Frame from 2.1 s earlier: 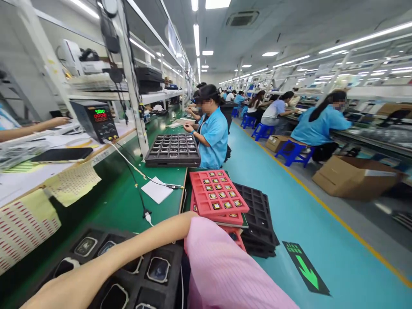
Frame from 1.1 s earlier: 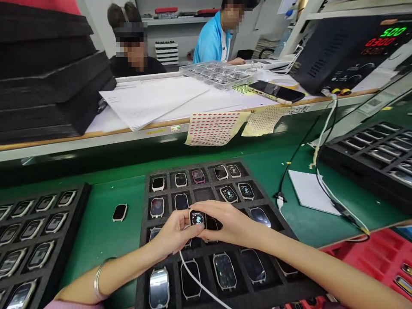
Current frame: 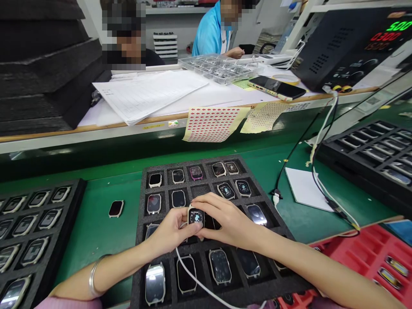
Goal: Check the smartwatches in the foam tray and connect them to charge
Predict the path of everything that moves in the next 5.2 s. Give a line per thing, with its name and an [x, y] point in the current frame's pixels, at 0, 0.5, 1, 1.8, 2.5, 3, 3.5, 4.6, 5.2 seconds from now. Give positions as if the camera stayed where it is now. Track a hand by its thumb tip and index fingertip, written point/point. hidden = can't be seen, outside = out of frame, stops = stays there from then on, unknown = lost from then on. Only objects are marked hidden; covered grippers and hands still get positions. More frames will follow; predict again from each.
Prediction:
black charging dock with white cable: hidden hidden hidden [171, 222] hidden hidden hidden hidden [163, 224]
silver-framed smartwatch: [196, 218] [196, 219] [197, 218] [198, 204] [199, 193] stops
silver-framed smartwatch: [178, 199] [178, 199] [178, 199] [175, 199] [170, 222] [165, 231] [167, 230] [163, 231] [164, 221]
left hand: [205, 223]/[202, 226] [206, 224]/[203, 226] [206, 223]/[204, 225] [180, 236]/[180, 227] [176, 232]/[178, 224] [174, 235]/[176, 232] [175, 234]/[178, 230] [174, 236]/[176, 234] [176, 239]/[177, 225]
right hand: [198, 230]/[192, 210] [199, 228]/[193, 209] [199, 228]/[193, 209] [180, 205]/[178, 197] [175, 232]/[162, 221] [170, 242]/[160, 222] [171, 240]/[162, 221] [171, 239]/[160, 221] [173, 225]/[165, 207]

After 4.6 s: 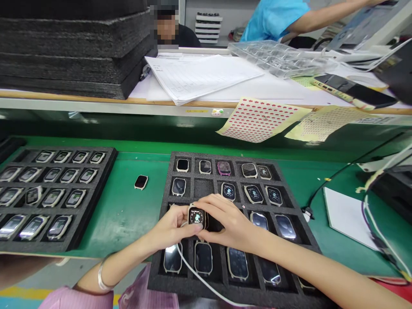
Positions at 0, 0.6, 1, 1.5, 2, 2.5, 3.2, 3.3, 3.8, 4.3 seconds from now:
black charging dock with white cable: hidden [192, 210] [181, 219] [177, 214] hidden hidden hidden hidden hidden [182, 230]
silver-framed smartwatch: [197, 217] [204, 208] [203, 187] [199, 188] stops
silver-framed smartwatch: [179, 186] [179, 186] [179, 186] [182, 180] [183, 217] [182, 225] [183, 228] [182, 228] [182, 230] [191, 198]
left hand: [205, 225]/[204, 223] [206, 228]/[204, 215] [194, 235]/[194, 222] [188, 234]/[187, 219] [192, 227]/[194, 216] [190, 231]/[189, 233] [189, 234]/[191, 232] [189, 234]/[191, 233] [188, 235]/[192, 233] [197, 263]/[198, 226]
right hand: [199, 226]/[192, 207] [204, 214]/[199, 195] [194, 193]/[190, 179] [182, 190]/[180, 175] [187, 228]/[176, 213] [185, 243]/[175, 218] [184, 246]/[174, 216] [184, 246]/[174, 216] [183, 245]/[175, 217] [187, 210]/[179, 191]

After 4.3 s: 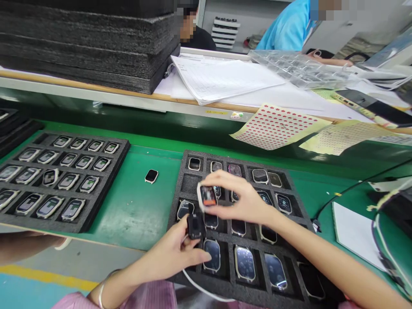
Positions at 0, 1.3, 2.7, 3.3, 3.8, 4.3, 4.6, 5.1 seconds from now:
black charging dock with white cable: [196, 226] hidden hidden [182, 242] [193, 240] hidden hidden hidden
silver-framed smartwatch: [207, 196] [193, 185] stops
silver-framed smartwatch: [185, 209] [186, 234] [185, 244] [193, 221] [185, 213] stops
silver-framed smartwatch: [211, 220] [211, 220] [211, 220] [211, 220] [209, 216] [208, 240] [205, 243] [205, 244]
left hand: [212, 258]/[211, 224] [193, 253]/[195, 226] [191, 248]/[194, 242] [197, 271]/[196, 236] [206, 264]/[206, 241] [220, 258]/[216, 239] [215, 247]/[216, 241] [214, 250]/[214, 245]
right hand: [203, 207]/[197, 188] [190, 244]/[181, 227] [183, 263]/[179, 230] [188, 238]/[183, 214] [213, 224]/[214, 215] [216, 250]/[207, 230] [210, 248]/[203, 232] [210, 252]/[203, 234]

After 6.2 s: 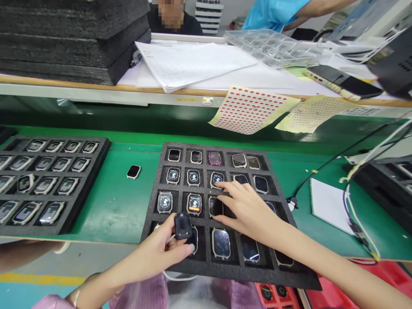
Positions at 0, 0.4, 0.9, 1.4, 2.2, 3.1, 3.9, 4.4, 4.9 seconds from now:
black charging dock with white cable: [183, 227] [206, 218] hidden hidden hidden hidden hidden [210, 231] [218, 229]
silver-framed smartwatch: [216, 206] [222, 207] [214, 222] [212, 224] [212, 228] [210, 230] [211, 230] [224, 215] [225, 206]
left hand: [192, 245]/[195, 225] [215, 244]/[214, 227] [221, 235]/[218, 226] [219, 233]/[218, 229] [222, 235]/[219, 233] [220, 237]/[215, 235] [219, 237]/[215, 236] [228, 270]/[221, 235] [238, 259]/[227, 244]
right hand: [216, 213]/[218, 204] [222, 217]/[221, 205] [217, 232]/[211, 214] [213, 232]/[210, 217] [212, 237]/[212, 221] [208, 242]/[209, 222] [210, 241]/[210, 223] [219, 230]/[220, 207] [249, 215]/[243, 203]

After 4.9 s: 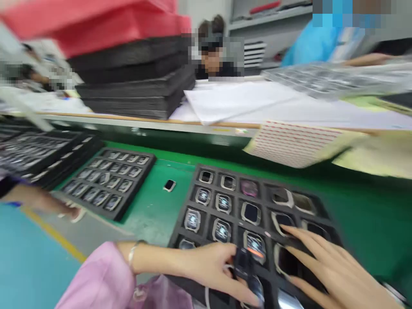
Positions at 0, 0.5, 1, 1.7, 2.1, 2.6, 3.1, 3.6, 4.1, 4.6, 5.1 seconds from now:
black charging dock with white cable: [243, 264] hidden hidden hidden hidden hidden hidden hidden [260, 250] [281, 260] hidden
silver-framed smartwatch: [287, 261] [278, 256] [271, 263] [267, 260] [263, 263] [262, 265] [263, 271] [269, 274] [292, 267] stops
silver-framed smartwatch: [326, 278] [326, 278] [326, 278] [326, 278] [326, 278] [326, 278] [326, 278] [326, 278] [326, 278] [342, 278] [283, 267]
right hand: [287, 265]/[281, 248] [256, 248]/[247, 228] [276, 278]/[263, 246] [272, 276]/[263, 242] [270, 279]/[257, 247] [265, 278]/[258, 251] [266, 288]/[258, 258] [277, 290]/[270, 256] unknown

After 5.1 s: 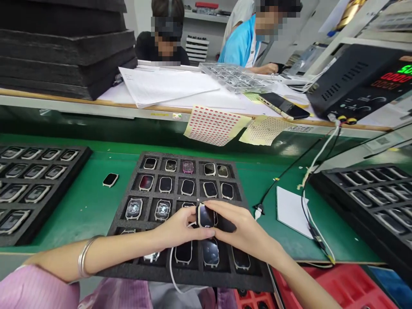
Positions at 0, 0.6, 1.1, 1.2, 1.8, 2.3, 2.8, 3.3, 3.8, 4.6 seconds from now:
silver-framed smartwatch: [205, 216] [209, 214] [202, 220] [202, 221] [203, 224] [236, 218] stops
silver-framed smartwatch: [241, 257] [241, 257] [241, 257] [241, 257] [241, 257] [241, 257] [241, 263] [214, 244] [209, 240] [209, 243]
left hand: [216, 235]/[216, 219] [214, 233]/[216, 220] [215, 230]/[211, 225] [215, 230]/[212, 225] [216, 231]/[210, 230] [220, 242]/[220, 240] [216, 257]/[217, 241] [219, 270]/[218, 241] [222, 249]/[219, 248] [219, 252]/[215, 252]
right hand: [213, 224]/[204, 205] [213, 224]/[209, 201] [208, 229]/[200, 212] [207, 229]/[200, 212] [205, 234]/[201, 212] [242, 226]/[234, 208] [244, 279]/[239, 253] [217, 261]/[213, 233] [210, 249]/[206, 230] [209, 257]/[208, 227]

